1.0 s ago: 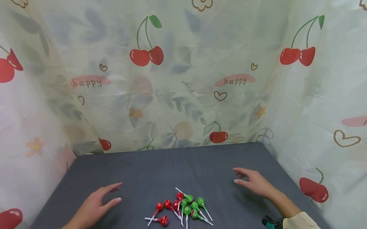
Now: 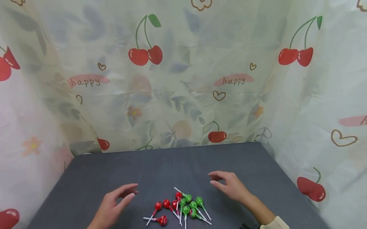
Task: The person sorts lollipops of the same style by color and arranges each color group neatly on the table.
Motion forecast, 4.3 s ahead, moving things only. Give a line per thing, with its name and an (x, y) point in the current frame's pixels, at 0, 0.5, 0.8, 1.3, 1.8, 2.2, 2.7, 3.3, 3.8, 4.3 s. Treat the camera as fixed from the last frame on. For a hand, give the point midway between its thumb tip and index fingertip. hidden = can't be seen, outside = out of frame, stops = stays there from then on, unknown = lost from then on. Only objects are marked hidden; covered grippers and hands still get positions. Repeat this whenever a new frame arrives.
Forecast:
red lollipop: (169, 207) (169, 207) (169, 207) (169, 207) (169, 207) (167, 205) (167, 205) (168, 205) (170, 200) (171, 199)
left hand: (139, 186) (146, 187) (152, 191) (160, 195) (162, 200) stops
right hand: (208, 176) (197, 182) (190, 186) (179, 194) (171, 198) (166, 201) (165, 201) (166, 201) (168, 195) (169, 193)

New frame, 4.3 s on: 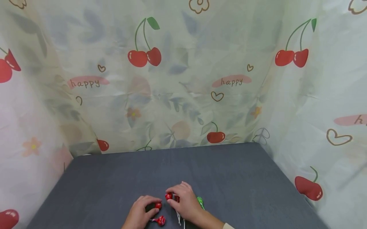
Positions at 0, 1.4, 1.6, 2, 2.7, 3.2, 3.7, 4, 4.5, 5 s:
red lollipop: (158, 207) (146, 173) (145, 172) (143, 169) (138, 171) (138, 172) (138, 172) (139, 172) (143, 174) (145, 175)
red lollipop: (170, 198) (176, 179) (177, 176) (177, 176) (175, 175) (169, 172) (167, 172) (165, 173) (160, 176) (158, 176)
left hand: (162, 202) (150, 166) (149, 164) (146, 162) (141, 163) (141, 164) (140, 164) (142, 165) (145, 166) (148, 167)
right hand: (168, 193) (173, 174) (174, 171) (174, 169) (173, 168) (168, 165) (167, 166) (165, 167) (161, 169) (159, 170)

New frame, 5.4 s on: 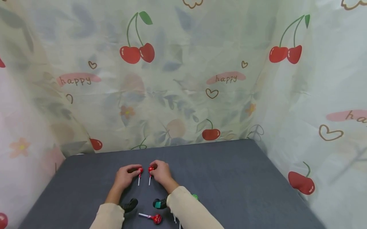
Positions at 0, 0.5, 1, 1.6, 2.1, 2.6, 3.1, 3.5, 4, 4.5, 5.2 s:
red lollipop: (153, 218) (153, 218) (153, 218) (153, 218) (153, 218) (153, 218) (153, 218) (153, 218) (153, 217) (154, 213) (162, 187)
right hand: (152, 167) (149, 166) (148, 167) (148, 167) (150, 165) (153, 167) (156, 183) (156, 201) (157, 215) (158, 210) (161, 182)

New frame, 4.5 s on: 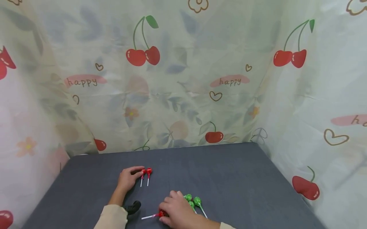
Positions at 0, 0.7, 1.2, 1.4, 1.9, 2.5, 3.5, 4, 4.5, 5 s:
red lollipop: (157, 215) (165, 188) (164, 175) (163, 172) (162, 169) (160, 170) (156, 174) stops
right hand: (160, 212) (165, 183) (163, 170) (161, 166) (161, 163) (160, 164) (156, 166) stops

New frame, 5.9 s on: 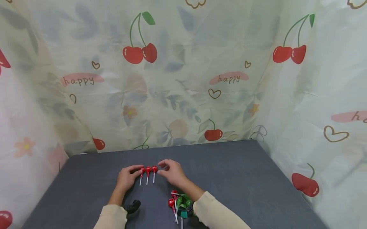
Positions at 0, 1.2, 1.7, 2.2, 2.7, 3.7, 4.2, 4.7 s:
red lollipop: (174, 195) (175, 198) (175, 198) (174, 183) (170, 170) (163, 172) stops
right hand: (160, 167) (170, 189) (173, 192) (170, 176) (166, 164) (163, 165) stops

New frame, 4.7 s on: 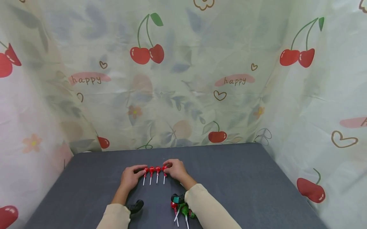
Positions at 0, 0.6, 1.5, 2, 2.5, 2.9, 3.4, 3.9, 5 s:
red lollipop: (175, 208) (175, 208) (175, 208) (175, 208) (175, 208) (175, 207) (175, 208) (174, 197) (174, 166)
right hand: (165, 166) (165, 165) (170, 167) (172, 182) (172, 198) (172, 201) (172, 201) (171, 191) (173, 160)

